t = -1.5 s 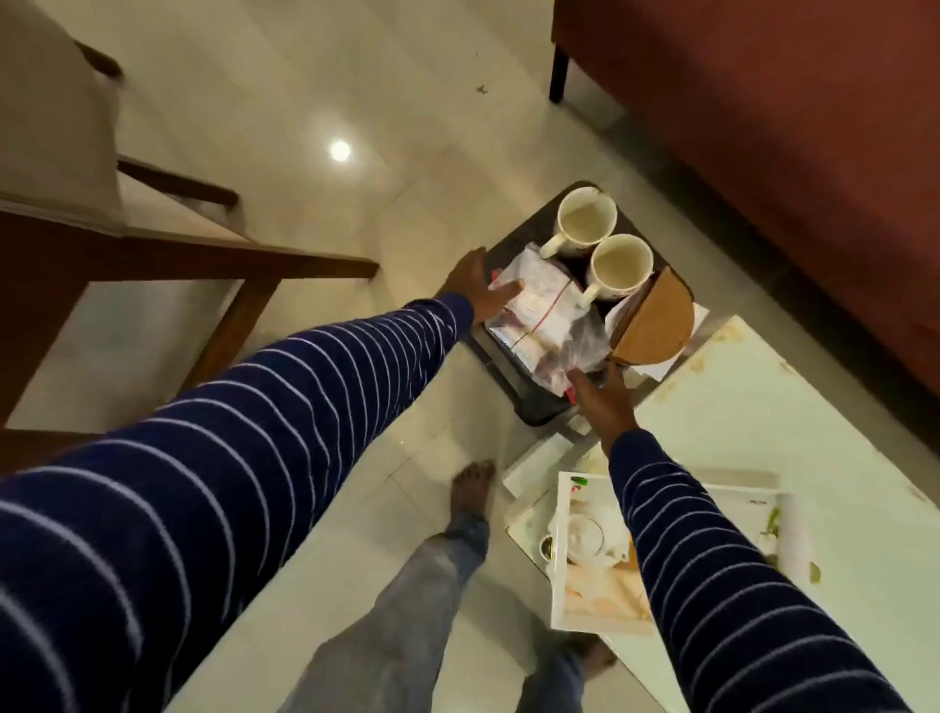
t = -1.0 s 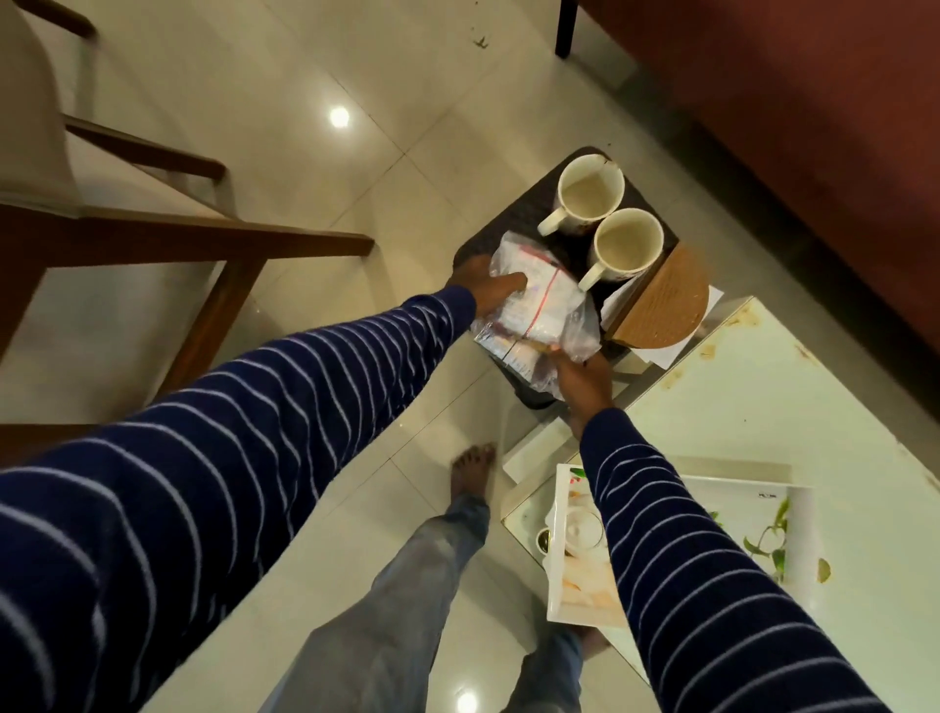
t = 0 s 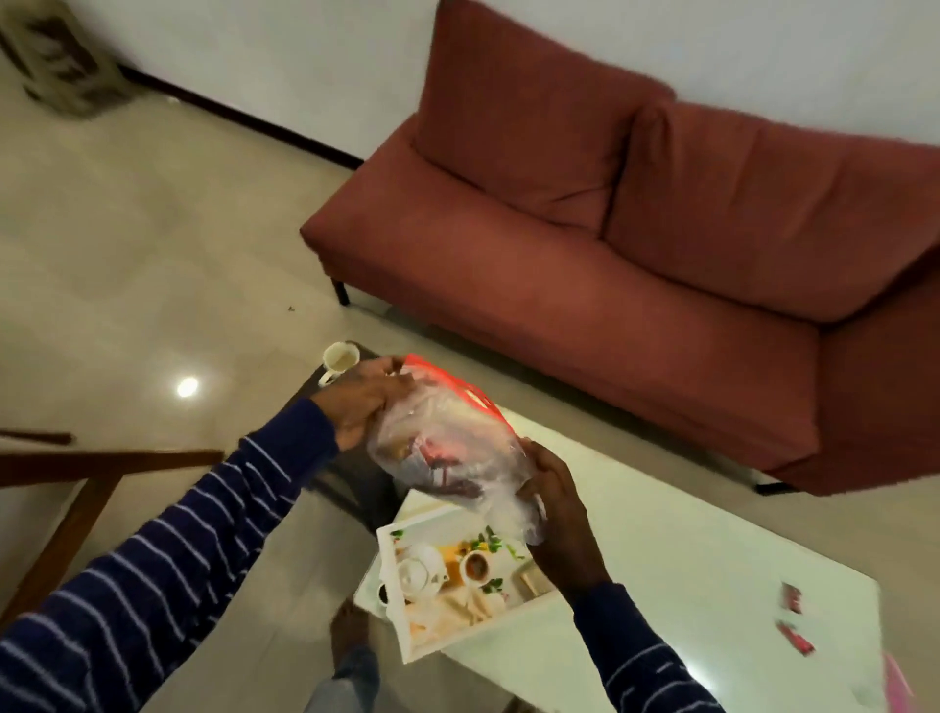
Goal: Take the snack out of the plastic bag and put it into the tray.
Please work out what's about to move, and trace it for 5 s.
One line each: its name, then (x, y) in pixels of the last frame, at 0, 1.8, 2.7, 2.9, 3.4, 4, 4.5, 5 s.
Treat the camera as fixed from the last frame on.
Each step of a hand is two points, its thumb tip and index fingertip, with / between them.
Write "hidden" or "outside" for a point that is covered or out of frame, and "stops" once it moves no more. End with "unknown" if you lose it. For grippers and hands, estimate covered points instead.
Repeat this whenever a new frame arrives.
clear zip bag with red seal: (452, 444) outside outside outside outside outside (686, 583) (545, 572)
red and yellow Aloo Bhujia packet: hidden hidden hidden hidden hidden hidden (796, 478) (826, 438)
black salted peanuts packet: hidden hidden (681, 404) (691, 479) (731, 576) (625, 589) (577, 595) hidden
left hand: (431, 380)/(437, 376) outside unknown
right hand: (517, 504)/(530, 471) outside outside outside outside (926, 398)/(840, 377) (805, 502)/(829, 451) (849, 462)/(797, 458)

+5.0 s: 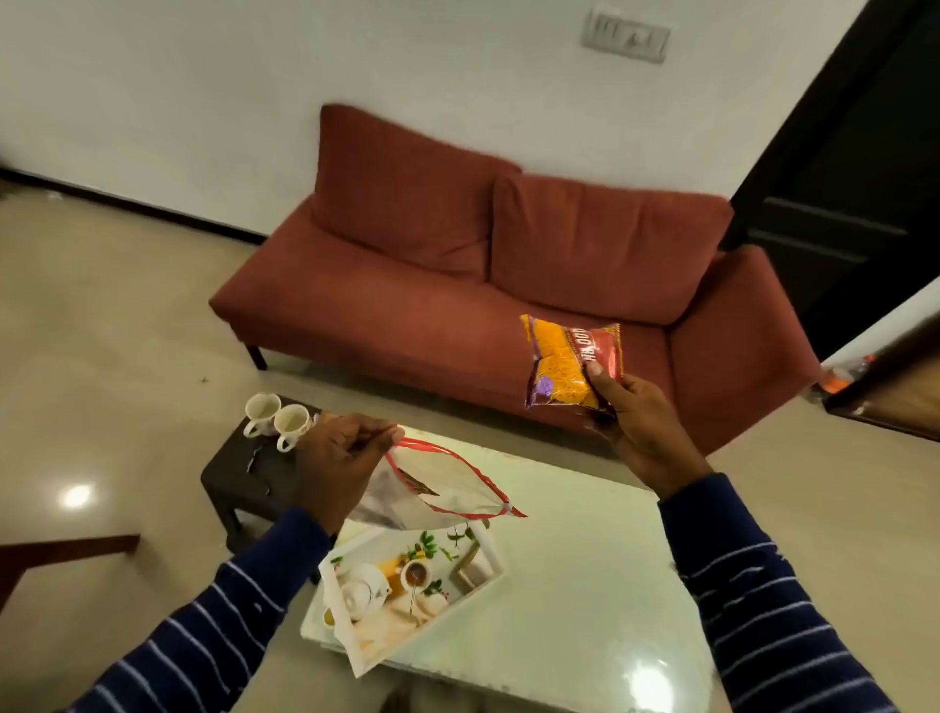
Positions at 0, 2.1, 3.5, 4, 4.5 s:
clear zip bag with red seal: (426, 485) (420, 543) hidden (437, 560) (437, 589)
red and yellow Aloo Bhujia packet: (573, 363) (456, 509) stops
black salted peanuts packet: hidden (438, 550) (481, 550) stops
left hand: (392, 436)/(388, 430) (401, 528)/(395, 524) unknown
right hand: (583, 373)/(570, 383) (440, 554)/(433, 536) unknown

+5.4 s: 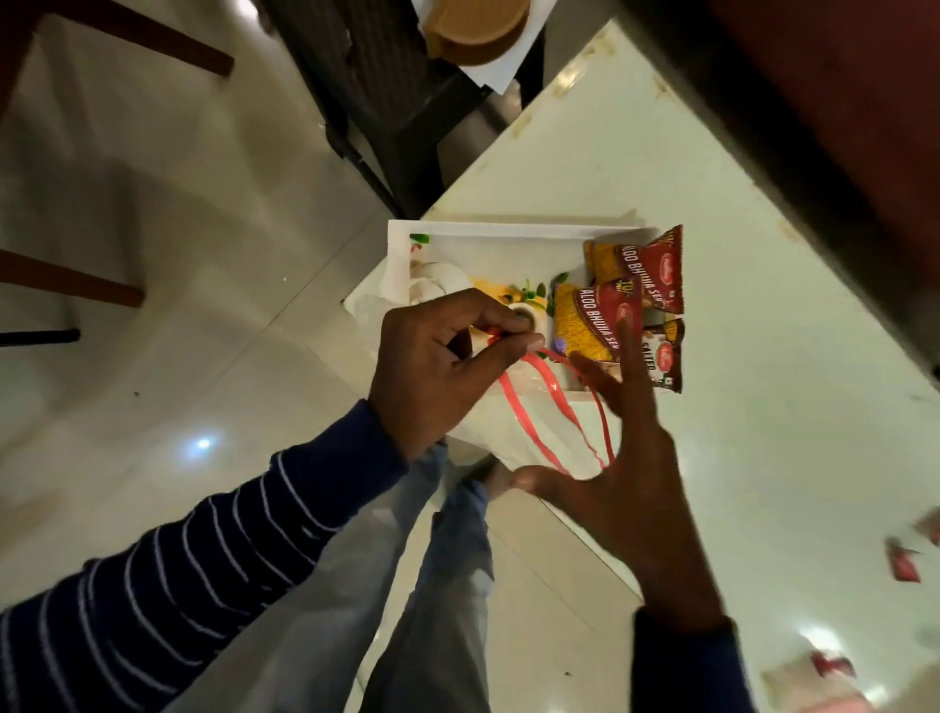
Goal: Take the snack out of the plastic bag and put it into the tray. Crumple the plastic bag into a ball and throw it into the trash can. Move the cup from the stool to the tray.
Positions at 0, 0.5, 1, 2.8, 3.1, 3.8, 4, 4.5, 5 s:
clear zip bag with red seal: (521, 409) (653, 522) outside hidden hidden hidden hidden hidden hidden
left hand: (534, 333)/(523, 324) (620, 466)/(561, 344) outside/(893, 669) unknown
right hand: (515, 451)/(574, 346) (741, 529)/(677, 470) outside unknown

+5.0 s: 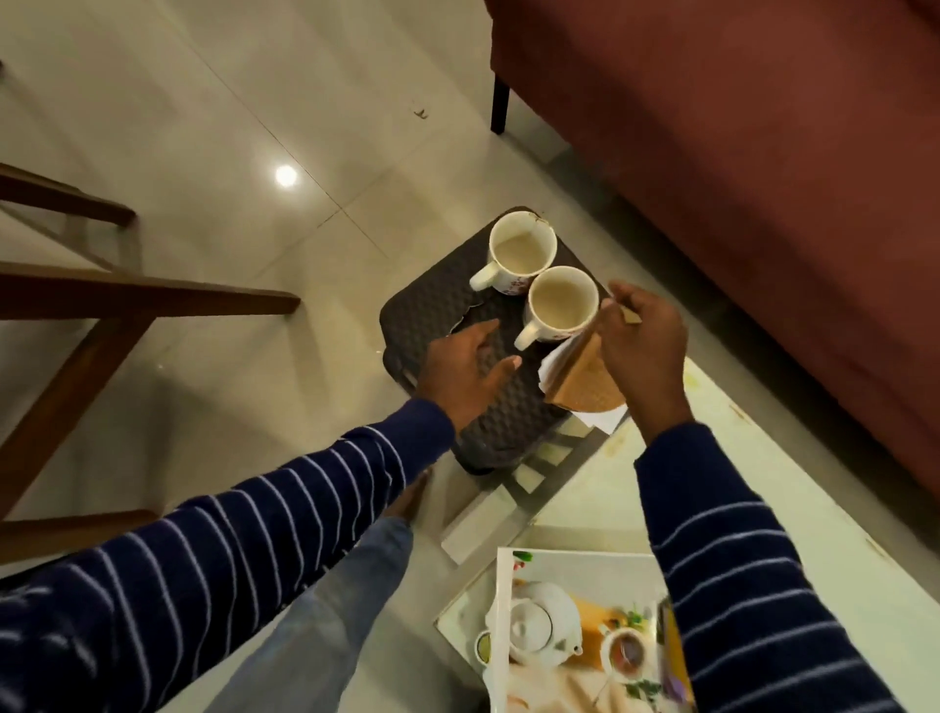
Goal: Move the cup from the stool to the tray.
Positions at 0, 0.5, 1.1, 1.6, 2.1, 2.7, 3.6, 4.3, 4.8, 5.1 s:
white mug with red floral print: (562, 303) (561, 303) (583, 454) (574, 634) (558, 622) stops
white mug with red floral print: (521, 250) (521, 250) (521, 250) (521, 250) (521, 250) (521, 250) (521, 254) (741, 510) outside outside
left hand: (516, 357)/(493, 317) (533, 339)/(523, 325) (520, 478)/(517, 462) (525, 643)/(526, 620) (509, 628)/(514, 606) (450, 384)/(436, 359) (496, 282)/(488, 282) (686, 531)/(666, 519) outside outside
right hand: (613, 295)/(610, 279) (590, 285)/(591, 278) (630, 470)/(634, 451) (606, 652)/(604, 639) (589, 643)/(594, 625) (617, 450)/(641, 423) (548, 251)/(551, 244) (789, 533)/(789, 497) outside outside

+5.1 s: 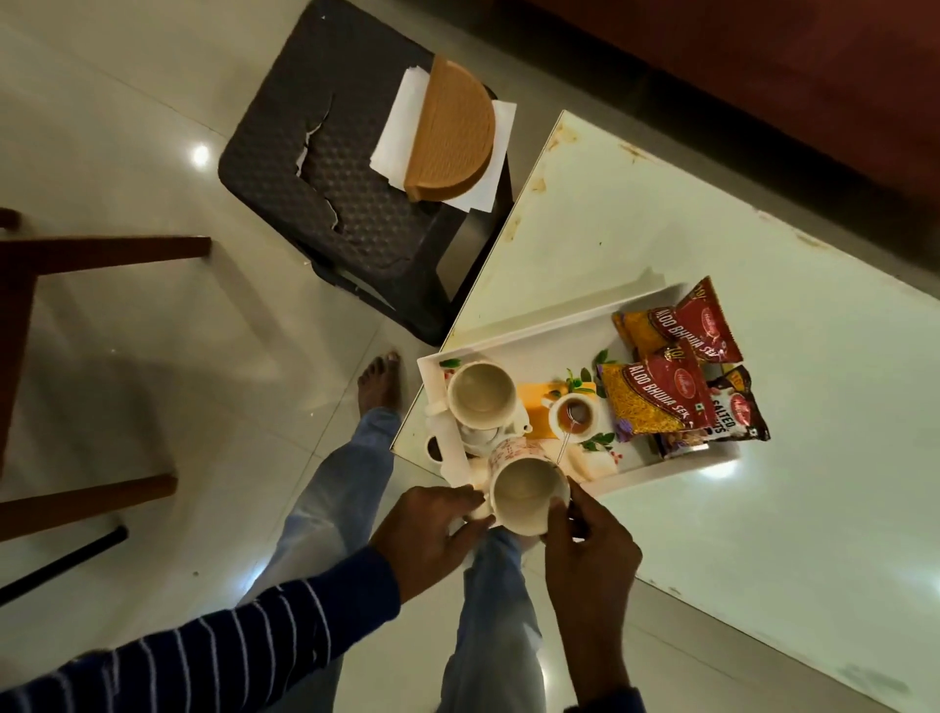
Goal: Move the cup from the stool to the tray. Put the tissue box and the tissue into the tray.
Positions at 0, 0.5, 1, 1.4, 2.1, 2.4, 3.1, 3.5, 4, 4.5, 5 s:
white mug with red floral print: (527, 490) (508, 485) (489, 481) stops
brown semicircular tissue holder: (449, 132) (449, 132) (449, 132) (449, 132) (443, 126) (407, 110) (589, 394) (585, 423) (586, 423) (572, 417) (572, 417)
stack of white tissues: (419, 132) (419, 132) (419, 132) (419, 132) (419, 132) (419, 132) (419, 132) (419, 132) (419, 132) (419, 132) (445, 137)
left hand: (495, 512)/(491, 504) (477, 502)/(474, 492) (448, 497)/(446, 468) (384, 209)/(373, 211) (436, 65)/(435, 51) (372, 21)/(365, 17) (560, 356)/(603, 332) (560, 384)/(594, 367) (560, 374)/(599, 354) (426, 164)/(415, 148) (400, 131)/(371, 124)
right hand: (554, 500)/(558, 484) (531, 492)/(536, 477) (530, 485)/(557, 466) (520, 280)/(541, 265) (405, 174)/(396, 181) (384, 174)/(389, 194) (580, 446)/(643, 434) (588, 469)/(621, 452) (563, 464)/(616, 445) (564, 273)/(591, 263) (491, 134)/(493, 144)

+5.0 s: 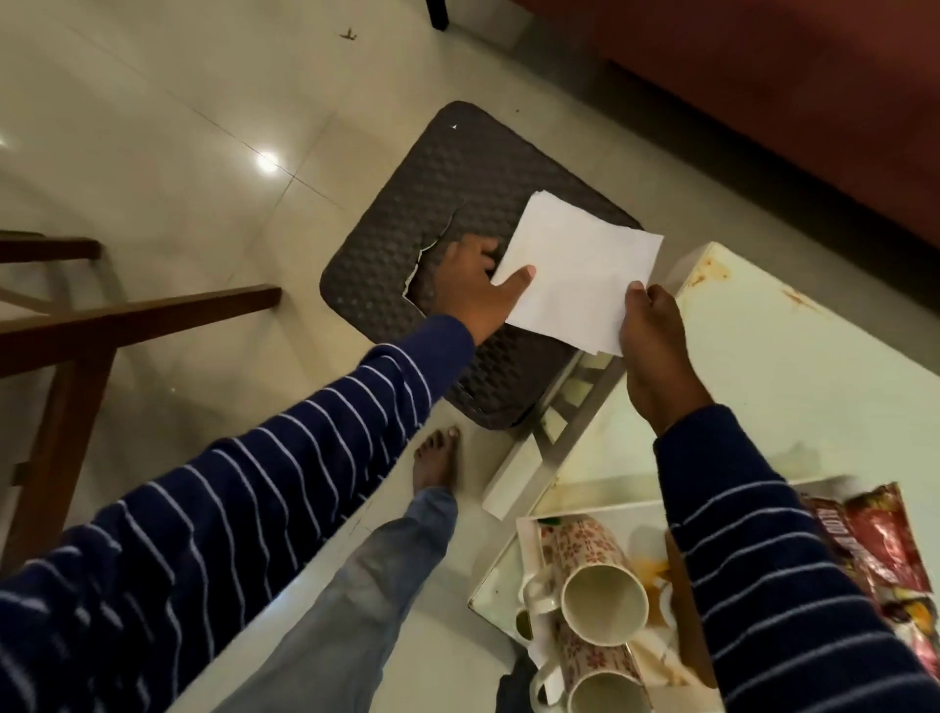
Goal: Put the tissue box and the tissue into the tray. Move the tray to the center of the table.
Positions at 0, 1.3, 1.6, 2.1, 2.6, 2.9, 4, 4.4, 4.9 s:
stack of white tissues: (579, 273) (709, 536) (757, 671) (762, 691) (759, 662) (763, 671) stops
white tray with tea print: (690, 610) (690, 610) (690, 610) (690, 610) (690, 610) (690, 610) (697, 592) (723, 622) outside
left hand: (530, 266)/(493, 248) (662, 522)/(677, 482) (690, 568)/(726, 595) (714, 583)/(730, 581) (761, 549)/(718, 552) (756, 519)/(715, 514) (519, 604)/(540, 620) (540, 598)/(559, 621) (761, 624)/(756, 649)
right hand: (639, 281)/(631, 280) (731, 555)/(736, 511) (757, 682)/(806, 708) outside (742, 698)/(757, 707) (771, 709)/(761, 691) outside/(884, 566) outside/(915, 618) outside

